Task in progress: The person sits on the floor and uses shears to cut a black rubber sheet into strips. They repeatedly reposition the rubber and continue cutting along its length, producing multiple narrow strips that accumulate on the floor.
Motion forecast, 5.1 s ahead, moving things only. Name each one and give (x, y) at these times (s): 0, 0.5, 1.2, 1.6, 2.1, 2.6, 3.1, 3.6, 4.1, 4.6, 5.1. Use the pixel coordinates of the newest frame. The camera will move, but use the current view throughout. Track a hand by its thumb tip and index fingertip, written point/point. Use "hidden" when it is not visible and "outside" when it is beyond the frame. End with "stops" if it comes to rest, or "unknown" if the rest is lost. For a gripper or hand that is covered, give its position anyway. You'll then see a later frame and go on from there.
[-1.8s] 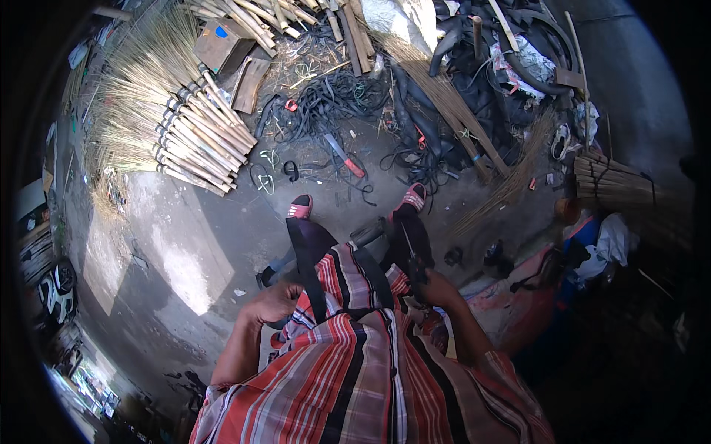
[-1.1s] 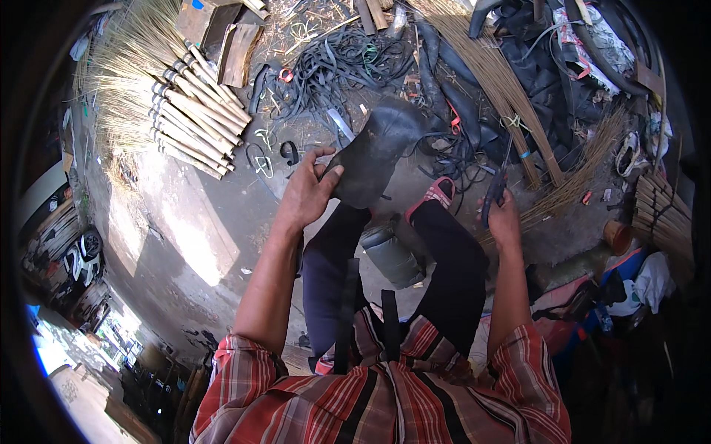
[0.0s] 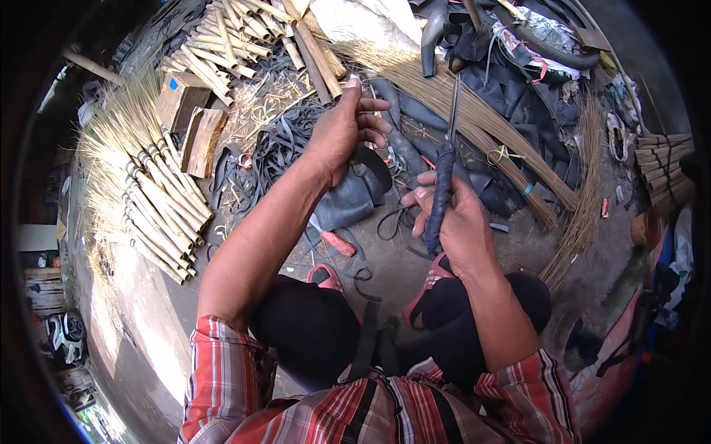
shears with rubber-wrapped handles: (448, 150) (459, 206) (511, 166) (571, 147) (569, 146) (484, 198) (445, 221) stops
narrow black rubber strip: hidden (439, 248) (448, 192) (441, 210) (446, 192) (394, 169) (407, 146) (419, 146) (419, 151) (420, 156) (426, 165)
left hand: (354, 80)/(389, 110) (464, 169)/(451, 161) (444, 150)/(434, 176) (440, 182)/(457, 225) (451, 196)/(465, 209) (397, 147)/(402, 130) (409, 146)/(395, 122) (430, 177)/(407, 129) (422, 176)/(397, 132) (421, 170)/(414, 143) (427, 180)/(414, 136)
right hand: (421, 191)/(418, 181) (439, 205)/(425, 194) (464, 184)/(481, 160) (516, 148)/(532, 127) (544, 164)/(548, 147) (457, 237)/(445, 214) (446, 283)/(424, 237) (413, 270)/(424, 247) (421, 275)/(430, 252) (422, 267)/(430, 250) (422, 260)/(432, 250)

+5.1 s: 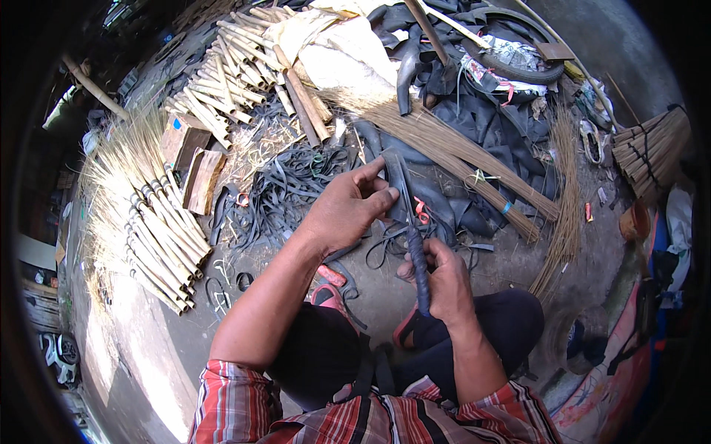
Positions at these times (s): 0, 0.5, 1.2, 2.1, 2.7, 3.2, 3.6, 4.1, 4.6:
shears with rubber-wrapped handles: (412, 230) (410, 229) (406, 232) (396, 228) (395, 230) (401, 234) (399, 227) stops
narrow black rubber strip: (394, 183) (395, 190) (391, 183) (386, 169) (383, 169) (393, 178) (391, 174) (382, 159) (369, 148)
left hand: (394, 194)/(384, 162) (397, 197)/(387, 165) (391, 185)/(384, 155) (382, 184)/(377, 156) (377, 174)/(381, 150) (387, 182)/(390, 157) (389, 200)/(399, 180) (387, 189)/(397, 173) (377, 175)/(389, 157)
right hand: (398, 266)/(407, 258) (391, 267)/(410, 263) (387, 270)/(409, 259) (378, 267)/(413, 241) (376, 272)/(411, 256) (380, 270)/(415, 261) (378, 263)/(418, 242) (376, 261)/(419, 239) (377, 267)/(413, 251)

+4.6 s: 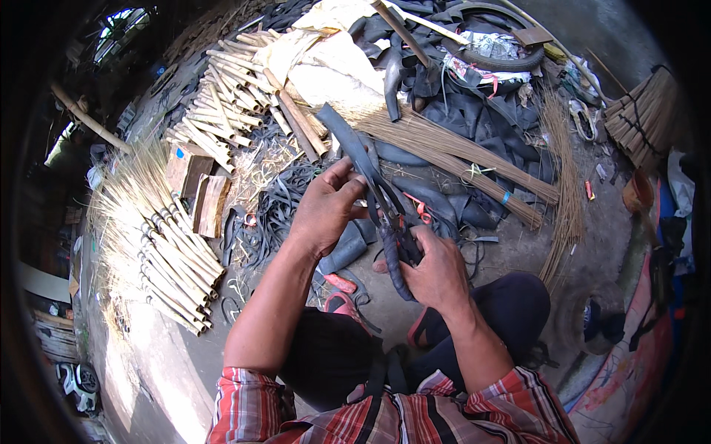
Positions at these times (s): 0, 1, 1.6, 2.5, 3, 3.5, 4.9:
shears with rubber-wrapped handles: (389, 224) (390, 230) (390, 230) (408, 222) (449, 229) (491, 231) (518, 243)
narrow black rubber strip: (355, 153) (363, 161) (371, 170) (405, 185) (413, 216) (435, 255) (423, 256)
wide black inner tube piece: hidden hidden hidden hidden (395, 174) (395, 174) (412, 199)
left hand: (365, 177)/(375, 160) (368, 179)/(377, 163) (366, 176)/(375, 160) (399, 181)/(406, 153) (438, 208)/(433, 218) (440, 266)/(456, 253) (394, 189)/(391, 182)
right hand: (377, 264)/(410, 246) (380, 267)/(411, 249) (376, 267)/(410, 251) (393, 252)/(419, 234) (428, 258)/(444, 254) (468, 252)/(474, 252) (512, 256)/(497, 256)

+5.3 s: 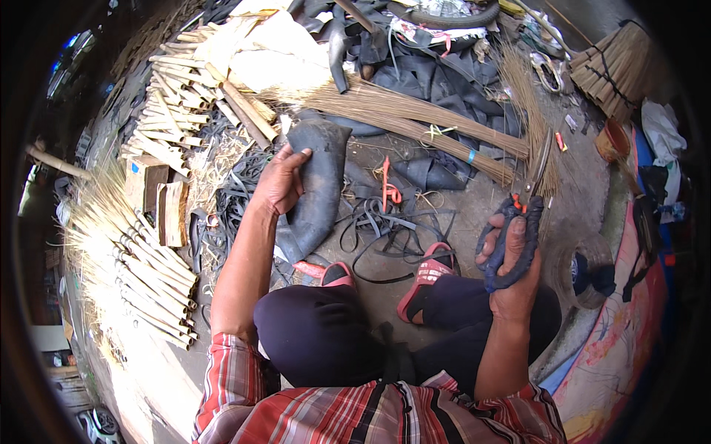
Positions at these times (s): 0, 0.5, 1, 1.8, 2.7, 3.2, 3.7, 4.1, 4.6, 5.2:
shears with rubber-wrapped handles: (523, 209) (434, 184) (363, 197) (380, 215) (379, 207) (390, 206) (398, 198) (411, 188) (425, 184) (424, 182)
wide black inner tube piece: (319, 172) (301, 134) (293, 84) (310, 69) (308, 90) (329, 94) (343, 92) (368, 102) (400, 117) (405, 132)
left hand: (311, 149)/(315, 139) (314, 137)/(320, 122) (288, 78)/(282, 78) (301, 66)/(303, 70) (319, 85)/(313, 83) (332, 85)/(321, 80) (354, 91)/(342, 80) (376, 105)/(367, 87) (388, 113)/(390, 109) (405, 124)/(399, 117)
right hand: (515, 219)/(492, 221) (418, 210)/(413, 218) (346, 233)/(350, 236) (384, 251)/(369, 244) (381, 249)/(373, 245) (389, 249)/(382, 243) (387, 242)/(385, 234) (403, 228)/(400, 233) (414, 221)/(412, 230) (408, 221)/(406, 222)

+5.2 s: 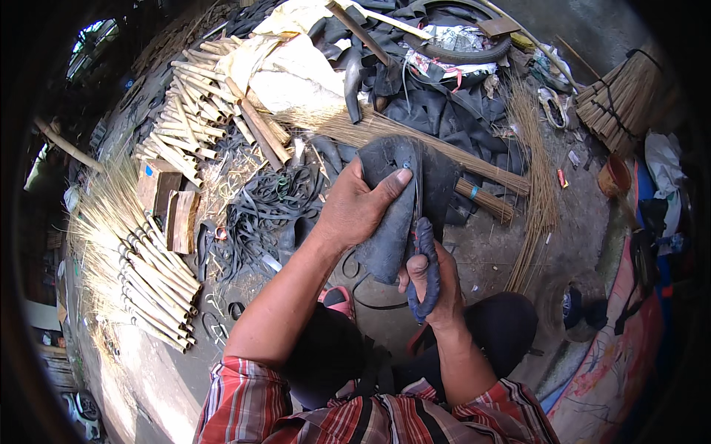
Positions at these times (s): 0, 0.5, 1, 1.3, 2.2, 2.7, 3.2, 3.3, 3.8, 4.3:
shears with rubber-wrapped handles: (421, 225) (427, 230) (420, 268) (409, 248) (417, 229) (401, 228) (398, 226) (393, 233) stops
wide black inner tube piece: (402, 198) (406, 203) (410, 217) (388, 195) (405, 197) (386, 200) (379, 191) stops
left hand: (408, 172)/(404, 163) (409, 189)/(410, 179) (405, 171)/(411, 170) (392, 185)/(393, 168) (404, 187)/(405, 181) (389, 206)/(388, 196) (383, 201)/(382, 189) (378, 194)/(379, 186) stops
right hand: (404, 259)/(403, 259) (406, 264)/(411, 262) (396, 301)/(401, 300) (397, 278)/(393, 272) (400, 257)/(407, 257) (390, 254)/(395, 265) (381, 251)/(386, 256) (377, 254)/(386, 264) (385, 255)/(390, 264) (378, 260)/(385, 263)

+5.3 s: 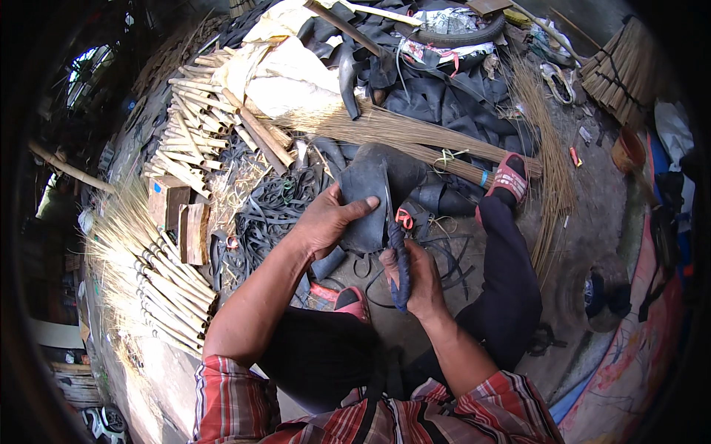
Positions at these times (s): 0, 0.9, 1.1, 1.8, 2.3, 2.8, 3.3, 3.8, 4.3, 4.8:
shears with rubber-wrapped handles: (394, 230) (392, 228) (394, 230) (390, 233) (407, 224) (443, 211) (472, 212) (462, 202) (404, 242) (402, 240)
wide black inner tube piece: (374, 191) (375, 178) (370, 179) (372, 200) (382, 215) (367, 200) (422, 242) (410, 225) (343, 164) (356, 176)
left hand: (376, 198)/(372, 181) (371, 188)/(368, 168) (370, 185)/(369, 172) (370, 175)/(372, 169) (388, 200)/(395, 198) (377, 178)/(382, 178) (394, 241)/(406, 212) (407, 214)/(408, 224) (364, 178)/(356, 161) (374, 191)/(368, 178)
right hand: (379, 253)/(382, 257) (375, 252)/(381, 257) (375, 257)/(386, 260) (372, 257)/(384, 262) (388, 245)/(396, 250) (436, 215)/(415, 222) (434, 224)/(438, 217) (432, 224)/(433, 220) (393, 273)/(397, 263) (393, 268)/(396, 265)

